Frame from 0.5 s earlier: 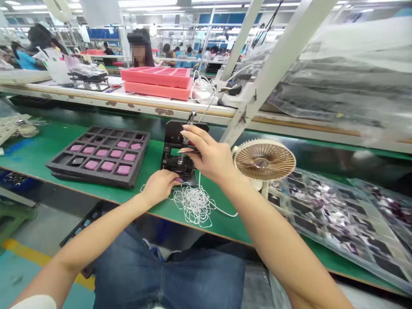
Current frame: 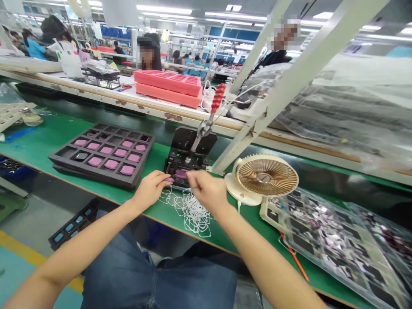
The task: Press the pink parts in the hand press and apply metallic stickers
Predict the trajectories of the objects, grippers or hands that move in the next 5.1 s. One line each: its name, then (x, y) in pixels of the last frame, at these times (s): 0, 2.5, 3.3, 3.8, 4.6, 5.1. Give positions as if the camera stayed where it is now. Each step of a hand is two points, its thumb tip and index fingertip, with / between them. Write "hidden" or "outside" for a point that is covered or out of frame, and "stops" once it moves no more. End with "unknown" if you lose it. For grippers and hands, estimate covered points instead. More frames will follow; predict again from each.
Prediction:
red-handled press lever: (218, 97) (214, 98) (205, 143) stops
black tweezers: hidden (229, 68) (266, 210) (274, 250) (209, 256) (220, 268)
assembled pink case: (169, 179) (177, 172) hidden hidden hidden hidden
pink case body with battery: hidden hidden hidden hidden (174, 218) (183, 225)
left hand: (169, 180)/(172, 176) (162, 188)/(176, 181) (114, 133)/(110, 129) (118, 131)/(110, 132) (182, 217)/(181, 208) (192, 225)/(192, 216)
right hand: (191, 170)/(188, 170) (222, 64)/(209, 89) (245, 197)/(236, 205) (254, 238)/(249, 239) (182, 232)/(181, 226) (191, 239)/(190, 234)

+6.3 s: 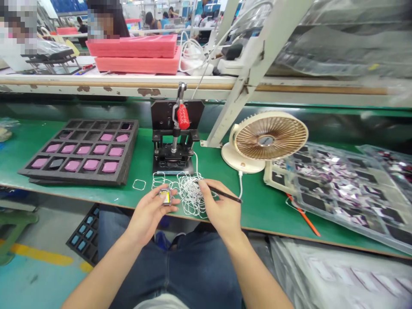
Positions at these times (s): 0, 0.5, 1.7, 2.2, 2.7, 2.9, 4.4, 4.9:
black tweezers: (222, 193) (236, 192) hidden hidden (276, 213) (200, 223) (218, 267) outside
pink case body with battery: (165, 197) (174, 205) (178, 224) (174, 209) (170, 193) (170, 196) (186, 236) (200, 249)
small metallic piece: hidden hidden hidden hidden (241, 189) (177, 206) hidden hidden
left hand: (168, 193)/(168, 186) (170, 201)/(173, 188) (173, 213)/(178, 209) unknown
right hand: (201, 182)/(197, 183) (220, 182)/(211, 182) unknown

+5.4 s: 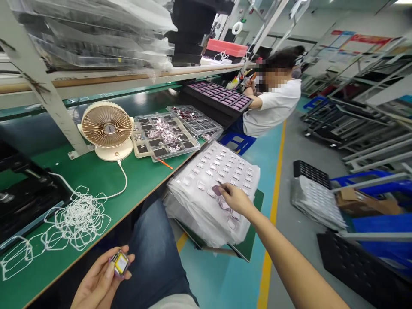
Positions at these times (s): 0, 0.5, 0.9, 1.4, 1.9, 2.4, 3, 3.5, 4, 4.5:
black tweezers: (223, 187) (116, 240) (98, 263) (102, 290) (95, 302) (88, 296) (93, 243) (81, 306) (72, 293) outside
pink case body with battery: (120, 263) (50, 290) outside outside outside (21, 299) (12, 307) outside outside (3, 229)
pink back cover: (218, 190) (87, 269) (64, 283) (60, 286) (54, 291) (50, 283) (46, 287) outside outside (9, 224)
left hand: (114, 258)/(117, 246) (82, 283)/(78, 255) (67, 295)/(61, 266) (65, 302)/(52, 276) (65, 305)/(49, 279) (50, 286)/(51, 263) (59, 294)/(52, 265) (37, 308)/(38, 298) (37, 303)/(36, 287) (20, 224)/(25, 215)
right hand: (222, 189)/(221, 192) (86, 261)/(92, 256) (77, 274)/(71, 273) (82, 285)/(62, 289) (83, 286)/(55, 292) (77, 281)/(61, 269) (64, 271)/(86, 276) (61, 307)/(41, 296) (55, 291)/(28, 295) outside

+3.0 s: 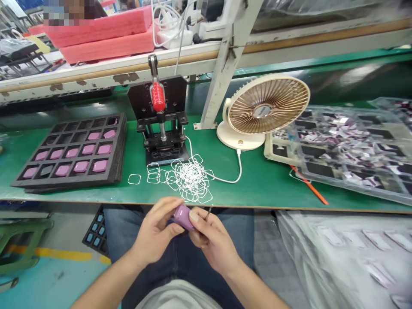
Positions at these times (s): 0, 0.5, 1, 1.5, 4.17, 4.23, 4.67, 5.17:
red-handled press lever: (158, 96) (158, 96) (158, 96) (151, 90) (155, 36) (159, 39) (148, 68) (156, 99)
black tweezers: (209, 212) (202, 254) (195, 237) (153, 125) hidden hidden (151, 89) hidden
pink case body with battery: (183, 217) (172, 226) (167, 219) (163, 159) (140, 151) (140, 151) (140, 151) hidden
pink back cover: (184, 217) (173, 223) (169, 216) (163, 158) (139, 150) (139, 150) (139, 150) hidden
left hand: (182, 226)/(182, 203) (167, 220)/(175, 217) (167, 217)/(172, 209) (162, 160)/(167, 157) (135, 182)/(149, 174) (123, 187)/(139, 182) (51, 137)/(47, 136) (47, 136)/(45, 132)
right hand: (189, 215)/(193, 229) (183, 236)/(180, 220) (180, 221)/(173, 211) (148, 110)/(139, 105) (128, 21)/(147, 37) (126, 19)/(144, 40) (129, 73)/(100, 34) unknown

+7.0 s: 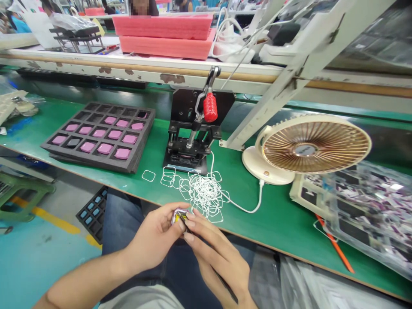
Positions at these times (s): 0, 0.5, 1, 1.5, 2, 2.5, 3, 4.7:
black tweezers: (228, 260) (225, 247) (259, 208) (262, 194) (270, 199) (293, 224) outside hidden
pink case body with battery: (181, 219) (179, 206) (179, 206) (200, 207) (211, 193) (218, 213) (195, 238) (202, 227)
left hand: (190, 219)/(192, 206) (182, 201)/(187, 194) (181, 200)/(184, 192) (206, 204)/(211, 197) (221, 191)/(220, 186) (224, 209)/(227, 198) (198, 229)/(199, 220) (197, 217)/(199, 214)
right hand: (192, 242)/(185, 237) (204, 225)/(204, 222) (231, 189)/(226, 189) (239, 181)/(230, 189) (286, 189)/(263, 195) (305, 204)/(277, 218) outside unknown

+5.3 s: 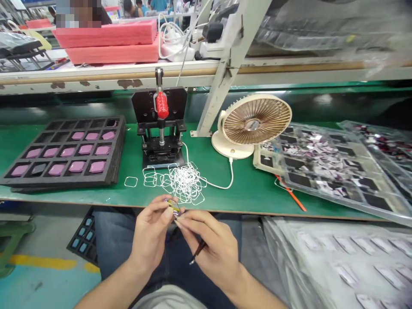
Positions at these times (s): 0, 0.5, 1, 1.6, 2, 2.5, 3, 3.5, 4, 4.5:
black tweezers: (198, 251) (194, 250) (193, 255) (203, 244) (294, 296) outside (293, 302) (212, 267) (215, 277) (211, 275)
pink case body with battery: (173, 207) (174, 207) (174, 209) (179, 221) (193, 238) (223, 265) (225, 251) (184, 228) stops
pink back cover: hidden hidden hidden hidden hidden outside (254, 252) (189, 229) stops
left hand: (172, 210)/(168, 206) (175, 212)/(168, 196) (175, 218)/(168, 203) (174, 230)/(173, 211) (188, 228)/(187, 220) (224, 256)/(217, 246) (223, 253)/(221, 234) (188, 240)/(186, 217) (188, 245)/(187, 219) (187, 244)/(186, 218)
right hand: (183, 224)/(176, 222) (185, 223)/(180, 222) (186, 226)/(183, 226) (183, 229)/(182, 210) (270, 265)/(267, 254) outside (276, 271)/(276, 271) (192, 244)/(193, 241) (199, 247)/(193, 241) (199, 245)/(190, 240)

